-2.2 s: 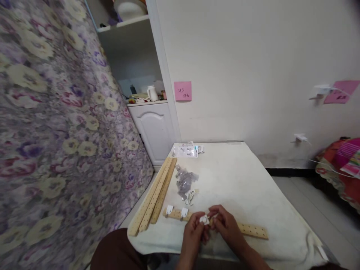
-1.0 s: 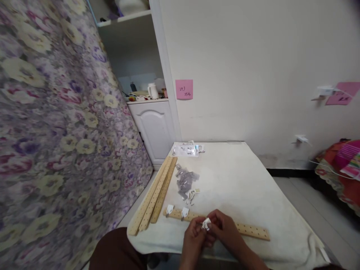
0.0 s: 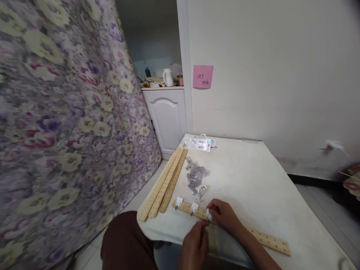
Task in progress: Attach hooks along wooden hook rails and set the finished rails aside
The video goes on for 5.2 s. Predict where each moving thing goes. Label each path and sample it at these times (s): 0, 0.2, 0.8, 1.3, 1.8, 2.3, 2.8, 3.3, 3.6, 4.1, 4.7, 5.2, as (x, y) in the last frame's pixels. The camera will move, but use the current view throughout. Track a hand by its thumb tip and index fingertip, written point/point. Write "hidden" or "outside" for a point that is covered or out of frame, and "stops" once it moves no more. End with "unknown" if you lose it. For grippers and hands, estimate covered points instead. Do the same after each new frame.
left hand: (206, 232)/(209, 228) (205, 234)/(210, 226) (205, 232)/(209, 221) stops

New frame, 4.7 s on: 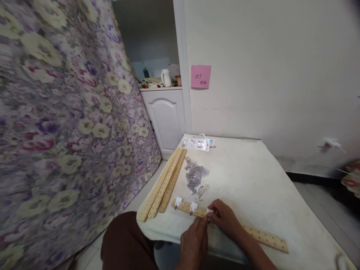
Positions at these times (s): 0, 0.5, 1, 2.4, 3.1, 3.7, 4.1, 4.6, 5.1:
left hand: (203, 230)/(209, 217) (203, 230)/(209, 218) (203, 229)/(208, 215) (207, 224)/(209, 225) (206, 225)/(209, 226) (207, 224)/(210, 226) (207, 226)/(210, 226) (204, 221)/(207, 222) (201, 187)/(201, 188)
right hand: (211, 215)/(210, 211) (211, 215)/(210, 211) (211, 215)/(209, 208) (213, 210)/(210, 210) (210, 212)/(210, 208) (209, 212)/(210, 208) (211, 208)/(210, 209) (217, 206)/(214, 206) (221, 203)/(218, 204)

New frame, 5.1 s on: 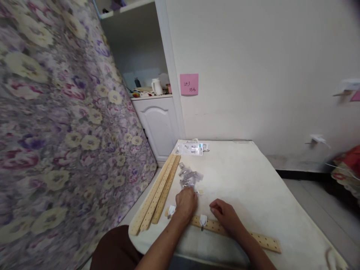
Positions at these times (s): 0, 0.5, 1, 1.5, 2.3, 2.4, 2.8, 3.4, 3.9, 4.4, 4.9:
white adhesive hook with metal prong: hidden (190, 188) (213, 207) (213, 214) (216, 218) (217, 219) (224, 218) (220, 222) stops
left hand: (194, 193)/(194, 194) (194, 186)/(194, 192) (211, 207)/(212, 210) (216, 215)/(212, 218) (214, 216)/(213, 221) (216, 216)/(214, 222) (217, 235)/(219, 238) (220, 254)/(225, 258) (218, 249)/(224, 252) (219, 251)/(225, 250) (217, 250)/(222, 237)
right hand: (213, 209)/(212, 210) (214, 202)/(211, 203) (217, 204)/(216, 206) (216, 208)/(216, 209) (215, 219)/(219, 218) (217, 219)/(220, 218) (224, 216)/(226, 217) (223, 219)/(222, 221) (225, 219)/(224, 221) stops

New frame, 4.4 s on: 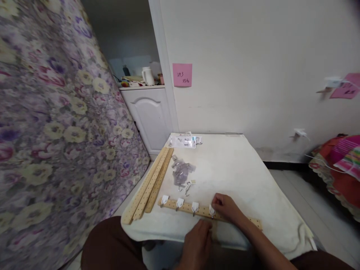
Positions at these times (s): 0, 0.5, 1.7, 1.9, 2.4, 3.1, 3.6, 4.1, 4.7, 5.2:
white adhesive hook with metal prong: (188, 189) (188, 189) (188, 189) (188, 189) (188, 189) (188, 189) (188, 189) (188, 189) (197, 188) (205, 187)
left hand: (208, 233)/(213, 232) (207, 233)/(212, 221) (207, 231)/(212, 217) (208, 230)/(212, 215) (208, 226)/(213, 212) (208, 225)/(213, 213) (207, 225)/(213, 212) (206, 224)/(210, 212) (187, 187)/(189, 188) (205, 185)/(204, 189)
right hand: (216, 206)/(215, 208) (216, 206)/(215, 207) (216, 207)/(215, 209) (216, 207)/(215, 208) (216, 207)/(215, 209) (215, 212)/(216, 210) (216, 211)/(213, 207) (218, 204)/(216, 204) (223, 198)/(222, 199) (218, 201)/(217, 192)

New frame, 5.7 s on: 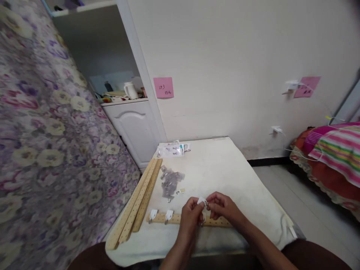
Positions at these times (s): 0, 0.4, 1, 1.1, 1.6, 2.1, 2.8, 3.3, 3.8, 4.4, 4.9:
white adhesive hook with metal prong: (202, 202) (205, 207) (213, 209) (213, 209) (220, 215) stops
left hand: (205, 202)/(203, 207) (209, 207)/(206, 213) (214, 208)/(211, 214) (214, 210)/(212, 214) (219, 252)/(224, 253) (219, 247)/(224, 242) (219, 244)/(224, 235) (218, 244)/(224, 235) (218, 242)/(222, 227) (217, 242)/(220, 224) (218, 241)/(221, 220)
right hand: (209, 208)/(208, 203) (214, 210)/(212, 205) (213, 208)/(216, 208) (214, 208)/(217, 209) (223, 212)/(221, 211) (224, 213)/(222, 212) stops

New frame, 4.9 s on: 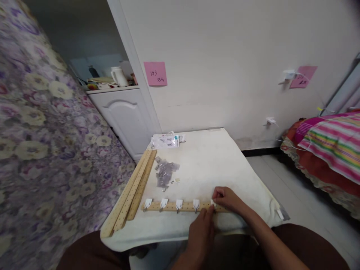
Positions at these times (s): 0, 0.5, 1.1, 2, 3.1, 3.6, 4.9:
white adhesive hook with metal prong: (173, 181) (173, 181) (173, 181) hidden (207, 185) (215, 190) (232, 200)
left hand: (210, 225)/(213, 206) (210, 224)/(214, 207) (210, 225)/(214, 207) (178, 189)/(181, 187) (210, 183)/(208, 186) (216, 190)/(214, 194) (233, 237)/(233, 219)
right hand: (217, 202)/(215, 201) (218, 205)/(215, 202) (217, 205)/(215, 202) (217, 189)/(215, 189) (211, 191)/(212, 186) (215, 187)/(215, 186) (234, 199)/(233, 197)

